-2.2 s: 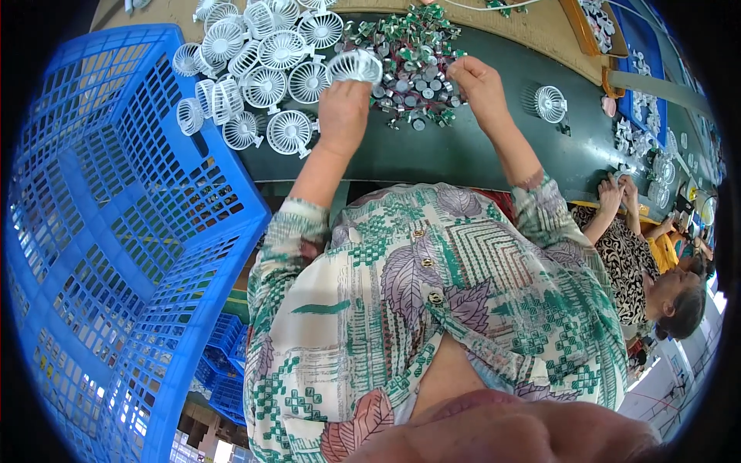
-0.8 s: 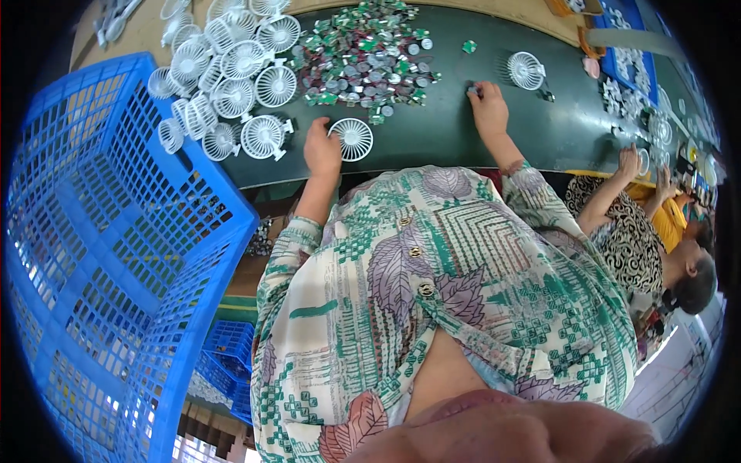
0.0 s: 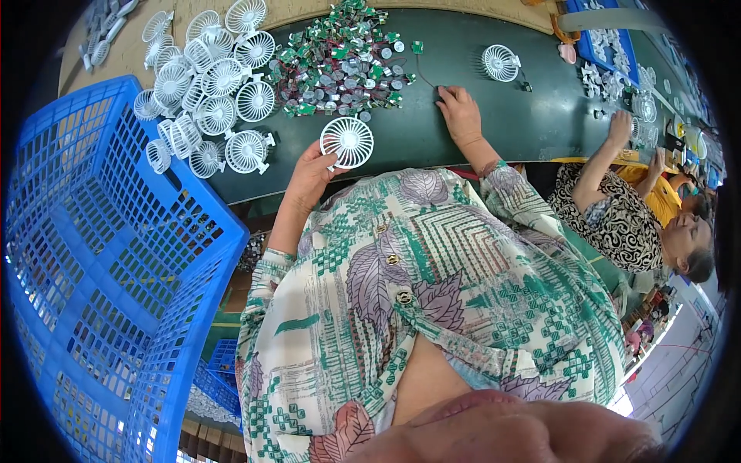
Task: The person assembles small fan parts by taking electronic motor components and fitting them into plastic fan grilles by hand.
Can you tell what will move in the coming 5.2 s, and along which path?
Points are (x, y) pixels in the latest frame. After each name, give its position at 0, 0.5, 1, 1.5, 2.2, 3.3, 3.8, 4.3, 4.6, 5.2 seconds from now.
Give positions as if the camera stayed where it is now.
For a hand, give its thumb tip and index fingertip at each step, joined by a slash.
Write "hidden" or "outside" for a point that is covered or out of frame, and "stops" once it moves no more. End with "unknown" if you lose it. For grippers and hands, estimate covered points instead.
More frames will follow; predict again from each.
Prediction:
white plastic fan grille: (346, 142) (363, 146) (357, 139) (360, 124) (583, 138) stops
white plastic fan grille: (247, 152) (247, 152) (247, 152) (247, 152) (253, 152) (345, 155) (347, 144) (360, 133) (366, 132) (357, 122)
small motor with wired green board: (440, 93) (395, 110) (365, 123) (371, 116) (454, 40) (454, 40) hidden hidden hidden hidden
small motor with wired green board: hidden hidden hidden hidden hidden (447, 87) (457, 91) (445, 89) (384, 124) (377, 113)
left hand: (336, 154)/(340, 139) (356, 139)/(365, 124) (352, 125)/(362, 118) (347, 118)/(357, 109) (262, 160)/(257, 163) (327, 172)/(330, 136) (327, 154)/(334, 130) (343, 138)/(351, 127) (357, 134)/(369, 127) (352, 123)/(363, 117)
right hand: (440, 102)/(443, 89) (397, 119)/(400, 104) (380, 136)/(368, 121) (392, 145)/(372, 124) (420, 65)/(420, 52) (445, 92)/(451, 82) (458, 90)/(463, 92) (445, 86)/(450, 89) (391, 132)/(386, 119) (391, 134)/(375, 112)

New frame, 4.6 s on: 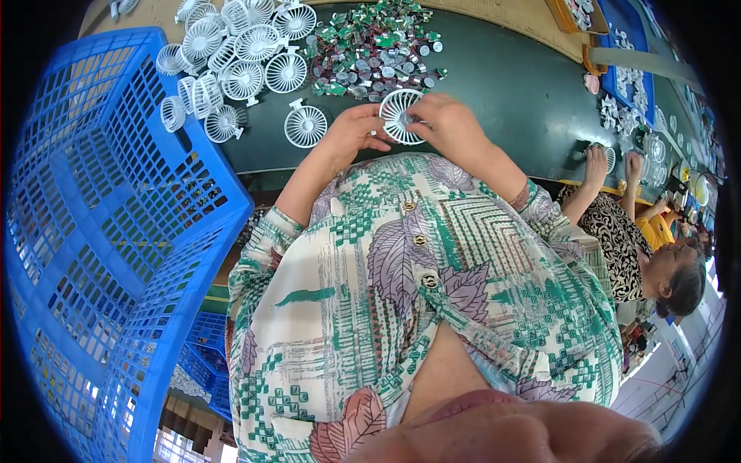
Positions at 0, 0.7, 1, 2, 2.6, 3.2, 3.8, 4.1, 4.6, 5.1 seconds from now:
white plastic fan grille: (404, 116) (399, 104) (417, 99) (631, 151) (631, 151) (631, 151) (631, 151) (631, 151) (631, 151) hidden
white plastic fan grille: (306, 126) (306, 126) (306, 126) (331, 146) (310, 132) (310, 133) (350, 132) (352, 133) (361, 130) (370, 119)
small motor with wired green board: (406, 118) (403, 107) (411, 106) (535, 89) (535, 89) hidden hidden hidden hidden hidden
small motor with wired green board: hidden hidden hidden hidden hidden (502, 112) (497, 82) (482, 63) (503, 89) (501, 80)
small motor with wired green board: hidden hidden hidden hidden (457, 76) (478, 95) (480, 87) stops
left hand: (384, 121)/(395, 117) (381, 109)/(392, 106) (388, 102)/(398, 99) (317, 144)/(321, 132) (300, 140)/(283, 137) (298, 135)/(292, 124) (330, 131)/(338, 118) (335, 134)/(343, 116) (340, 131)/(350, 115) (349, 126)/(360, 106)
right hand: (417, 125)/(415, 112) (418, 126)/(407, 103) (427, 133)/(415, 108) (460, 98)/(462, 95) (479, 67)/(478, 65) (508, 87)/(508, 87) (524, 78)/(524, 77) (521, 76)/(521, 76) (526, 55)/(535, 49) (507, 82)/(504, 78)

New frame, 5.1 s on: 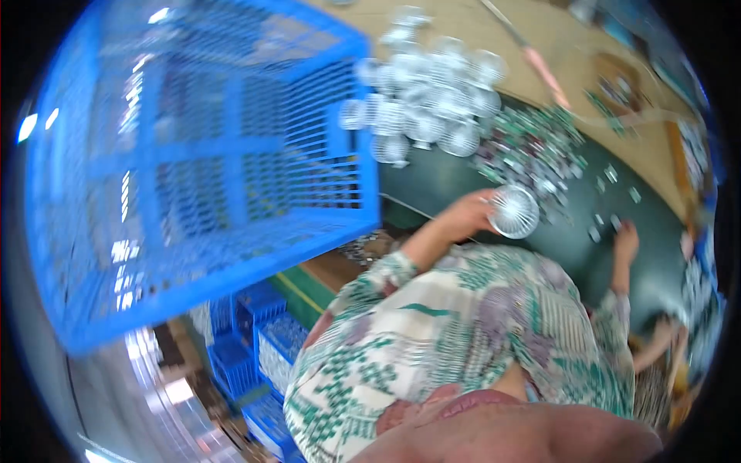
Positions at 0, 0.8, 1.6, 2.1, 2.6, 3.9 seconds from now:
white plastic fan grille: (514, 212) (537, 215) (548, 210) (530, 213) (544, 217) (626, 285)
white plastic fan grille: (460, 138) (460, 138) (460, 138) (460, 138) (460, 138) (444, 138)
small motor with wired green board: (617, 222) (592, 190) (543, 220) (529, 221) (539, 221) (626, 286)
left hand: (499, 210)/(511, 199) (524, 213)/(533, 210) (535, 204)/(539, 212) (512, 213)/(523, 214) (531, 212)/(538, 215) (441, 154)/(438, 154)
right hand: (620, 225)/(620, 221) (592, 195)/(592, 188) (550, 228)/(540, 216) (539, 250)/(538, 220) (542, 254)/(538, 229) (588, 230)/(596, 228)

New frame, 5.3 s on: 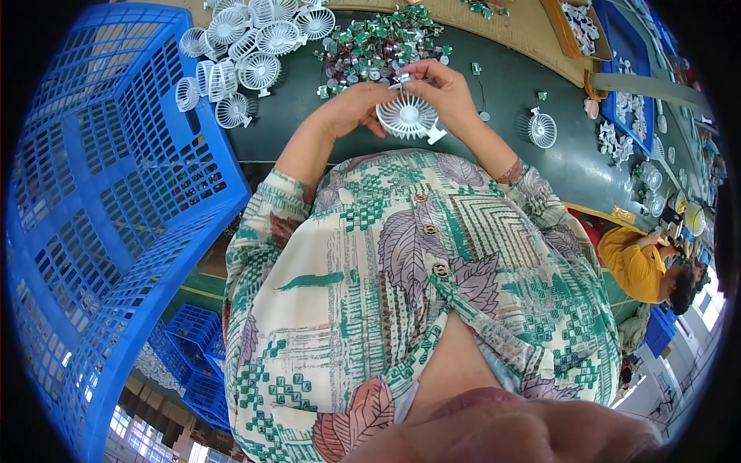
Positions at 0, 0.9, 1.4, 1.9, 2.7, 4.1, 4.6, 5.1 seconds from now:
white plastic fan grille: (406, 113) (407, 108) (405, 107) (402, 99) (513, 87) (520, 98) stops
white plastic fan grille: (315, 22) (315, 22) (315, 22) (315, 22) (315, 22) (296, 96) (317, 123) (322, 125)
small motor with wired green board: (404, 79) (408, 109) (405, 107) (400, 102) (513, 88) (519, 99) stops
small motor with wired green board: (485, 116) (485, 116) (485, 116) (485, 116) (485, 116) (489, 136) (491, 132) (495, 90)
left hand: (394, 91)/(401, 103) (382, 92)/(395, 97) (397, 100)/(405, 99) (389, 101)/(396, 91) (320, 56)/(318, 47) (298, 113)/(299, 115) (306, 118)/(295, 101) (309, 131)/(308, 123)
right hand: (407, 87)/(405, 75) (417, 121)/(412, 106) (409, 117)/(409, 102) (415, 134)/(404, 106) (501, 101)/(510, 87) (490, 131)/(494, 136) (476, 136)/(488, 133) (477, 97)/(485, 87)

